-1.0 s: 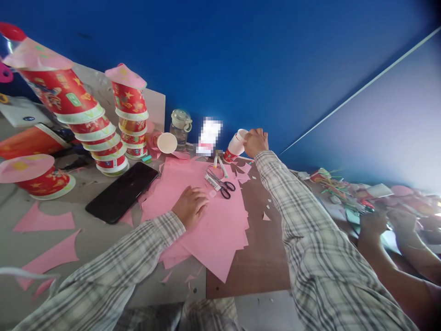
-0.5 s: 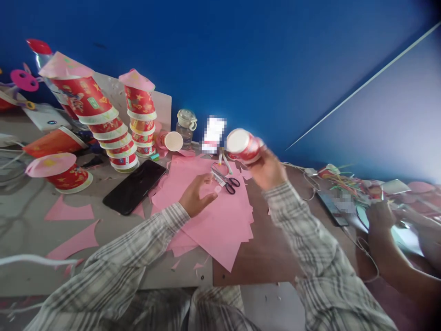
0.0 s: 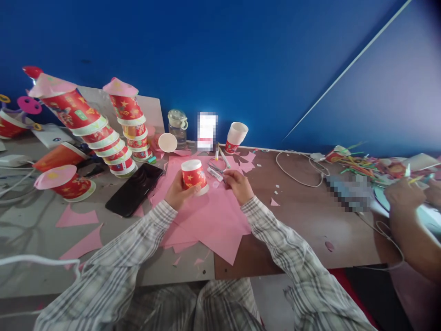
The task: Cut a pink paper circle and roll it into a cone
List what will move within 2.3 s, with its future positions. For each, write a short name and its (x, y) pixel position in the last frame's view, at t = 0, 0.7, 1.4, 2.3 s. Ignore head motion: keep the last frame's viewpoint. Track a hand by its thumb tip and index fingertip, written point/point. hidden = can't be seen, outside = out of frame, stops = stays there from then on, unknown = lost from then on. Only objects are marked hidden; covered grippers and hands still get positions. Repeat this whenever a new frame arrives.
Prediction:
red patterned paper cup: (194, 177) (202, 187) stops
left hand: (202, 186)/(195, 171) (206, 198)/(201, 179) stops
right hand: (220, 174)/(222, 178) (217, 180)/(213, 175) (215, 182)/(208, 175) (218, 175)/(216, 168)

